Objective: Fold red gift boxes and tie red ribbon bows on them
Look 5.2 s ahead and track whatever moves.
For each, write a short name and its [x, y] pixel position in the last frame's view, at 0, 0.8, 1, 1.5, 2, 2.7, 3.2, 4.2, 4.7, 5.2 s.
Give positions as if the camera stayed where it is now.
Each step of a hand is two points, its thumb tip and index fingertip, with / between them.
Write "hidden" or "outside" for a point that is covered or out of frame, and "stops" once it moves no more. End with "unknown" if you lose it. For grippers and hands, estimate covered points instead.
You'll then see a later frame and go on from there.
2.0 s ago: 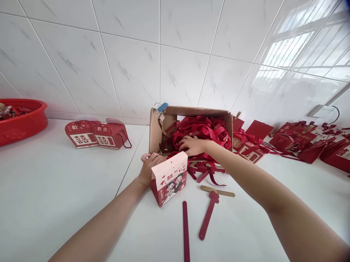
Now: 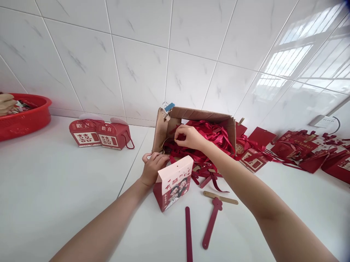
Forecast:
red and pink gift box with wedding couple print: [174, 184] [174, 184] [174, 184] [174, 184] [179, 184] [184, 198] [161, 178] [169, 192] stops
plain dark red handle strap: [189, 234] [189, 234] [189, 234] [189, 234] [189, 234] [189, 234] [189, 234] [193, 192] [183, 188] [173, 202]
left hand: [166, 159]/[169, 160] [151, 149]/[154, 140] [137, 178]/[134, 172] outside [179, 182]/[163, 154] [181, 182]/[176, 177] [157, 169]/[151, 168] [176, 190]/[172, 185] [184, 187]/[181, 183] [184, 185]/[180, 186]
right hand: [177, 140]/[176, 140] [211, 178]/[214, 177] [204, 187]/[202, 183] [199, 195]/[198, 197] [195, 174]/[196, 152] [192, 179]/[193, 178] [185, 213]/[187, 199] [190, 192]/[198, 190] [187, 197]/[185, 189] [201, 194]/[198, 189]

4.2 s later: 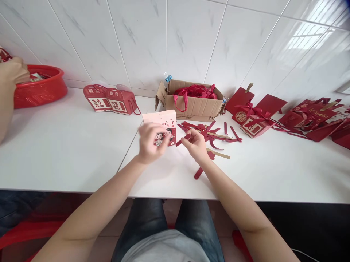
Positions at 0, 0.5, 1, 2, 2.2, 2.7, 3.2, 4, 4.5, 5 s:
plain dark red handle strap: [184, 139] [175, 135] [168, 145] [181, 144] [181, 144] [181, 147] [183, 148] [181, 145] [171, 143] [182, 143]
left hand: [170, 136]/[166, 131] [176, 134]/[175, 133] [177, 135]/[175, 137] [182, 144]/[180, 143] [182, 144]/[180, 143] [182, 145]/[180, 145] [180, 147]/[181, 148] [179, 144]/[180, 146] [175, 134]/[172, 139] [185, 143]/[183, 143]
right hand: [182, 140]/[189, 139] [179, 143]/[178, 137] [195, 149]/[192, 145] [183, 145]/[185, 145] [183, 145]/[185, 145] [183, 145]/[186, 141] [182, 149]/[182, 147] [185, 147]/[185, 147] [181, 151]/[179, 150] [182, 150]/[180, 151]

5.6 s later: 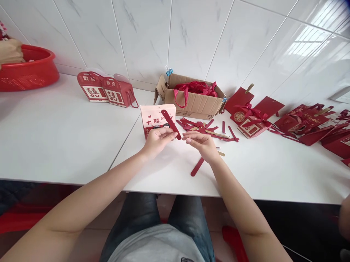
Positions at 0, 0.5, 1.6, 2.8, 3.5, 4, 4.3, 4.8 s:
plain dark red handle strap: [171, 124] [165, 126] [176, 136] [169, 152] [169, 154] [167, 149] [170, 151] [170, 155]
left hand: [179, 134]/[178, 135] [178, 134]/[177, 132] [181, 138]/[179, 137] [181, 145]/[183, 143] [177, 144]/[183, 145] [175, 140]/[179, 140] [177, 143]/[182, 144] [178, 148]/[184, 149]
right hand: [186, 141]/[184, 140] [186, 143]/[188, 140] [183, 143]/[184, 143] [186, 140]/[185, 143] [188, 141]/[184, 144] [187, 142]/[185, 142] [187, 148]/[185, 149] [183, 142]/[184, 146]

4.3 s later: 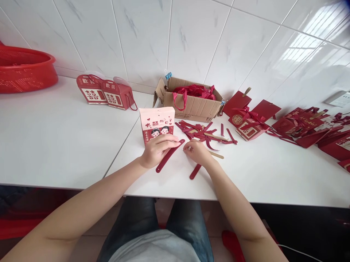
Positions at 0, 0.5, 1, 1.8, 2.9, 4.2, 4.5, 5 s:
red and pink gift box with wedding couple print: [157, 124] [157, 124] [157, 124] [157, 124] [170, 149] [175, 145] [171, 135] [172, 129]
plain dark red handle strap: [169, 154] [169, 159] [171, 158] [186, 144] [191, 138] [186, 142] [183, 151] [183, 157]
left hand: [176, 146]/[181, 147] [178, 151]/[184, 152] [178, 149]/[182, 149] [168, 134]/[163, 128] [170, 133]/[165, 129] [175, 144]/[173, 144] [175, 150]/[176, 153] [173, 155]/[179, 158]
right hand: [187, 151]/[184, 152] [182, 145]/[183, 149] [199, 131]/[198, 129] [191, 136]/[190, 141] [191, 144]/[193, 135] [186, 148]/[186, 142] [182, 160]/[181, 155] [184, 167]/[183, 161]

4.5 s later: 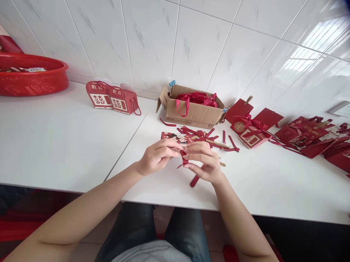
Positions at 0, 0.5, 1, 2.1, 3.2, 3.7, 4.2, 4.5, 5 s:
red and pink gift box with wedding couple print: [174, 142] [176, 136] [178, 151] [177, 173] [176, 173] [176, 173] [180, 177] stops
plain dark red handle strap: [185, 158] [185, 164] [183, 173] [182, 137] [184, 136] [183, 136] [186, 133] [182, 149] [183, 147]
left hand: [177, 156]/[178, 159] [175, 162]/[180, 165] [177, 156]/[177, 156] [180, 147]/[183, 144] [180, 147]/[183, 144] [180, 147]/[183, 145] [188, 133]/[189, 129] [180, 144]/[186, 146] [186, 154]/[188, 144]
right hand: [184, 167]/[183, 161] [185, 174]/[184, 168] [192, 168]/[184, 158] [185, 146]/[185, 145] [185, 147]/[185, 145] [185, 146]/[184, 146] stops

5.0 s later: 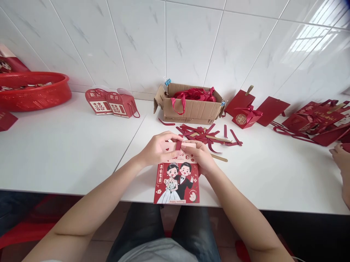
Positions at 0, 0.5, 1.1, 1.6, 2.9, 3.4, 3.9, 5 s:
red and pink gift box with wedding couple print: [177, 176] [178, 177] [177, 176] [177, 177] [177, 178] [175, 174] [176, 175] [163, 151]
plain dark red handle strap: [179, 145] [178, 146] [178, 142] [179, 141] [179, 141] [182, 138] [182, 138] [161, 122]
left hand: [182, 152]/[184, 142] [178, 151]/[187, 137] [176, 144]/[181, 144] [178, 147]/[179, 144] [178, 149]/[177, 139] [181, 147]/[177, 149] [181, 147]/[176, 150] [161, 131]/[158, 132]
right hand: [182, 145]/[181, 146] [181, 147]/[181, 146] [181, 147]/[180, 146] [180, 147]/[180, 146] [179, 148]/[181, 147] [180, 146]/[184, 145] [181, 146]/[184, 145] [190, 150]/[187, 149]

